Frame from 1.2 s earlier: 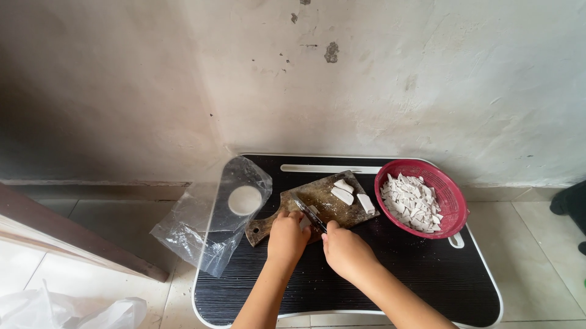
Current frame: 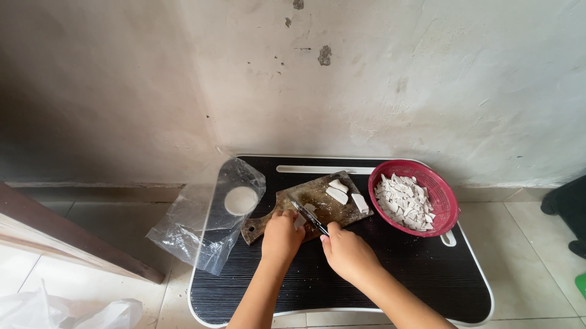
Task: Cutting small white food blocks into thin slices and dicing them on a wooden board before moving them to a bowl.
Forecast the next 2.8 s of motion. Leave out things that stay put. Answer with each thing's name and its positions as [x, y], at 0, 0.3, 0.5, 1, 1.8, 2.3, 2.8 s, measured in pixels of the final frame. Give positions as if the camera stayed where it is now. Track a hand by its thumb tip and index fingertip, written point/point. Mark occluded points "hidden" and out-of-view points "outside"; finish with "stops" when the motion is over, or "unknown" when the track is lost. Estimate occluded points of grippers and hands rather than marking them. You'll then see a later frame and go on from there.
right hand: [324, 238]/[333, 242] [323, 237]/[332, 241] [322, 235]/[331, 240] [315, 230]/[322, 233] [326, 233]/[334, 238] [324, 234]/[332, 239] [321, 230]/[330, 236]

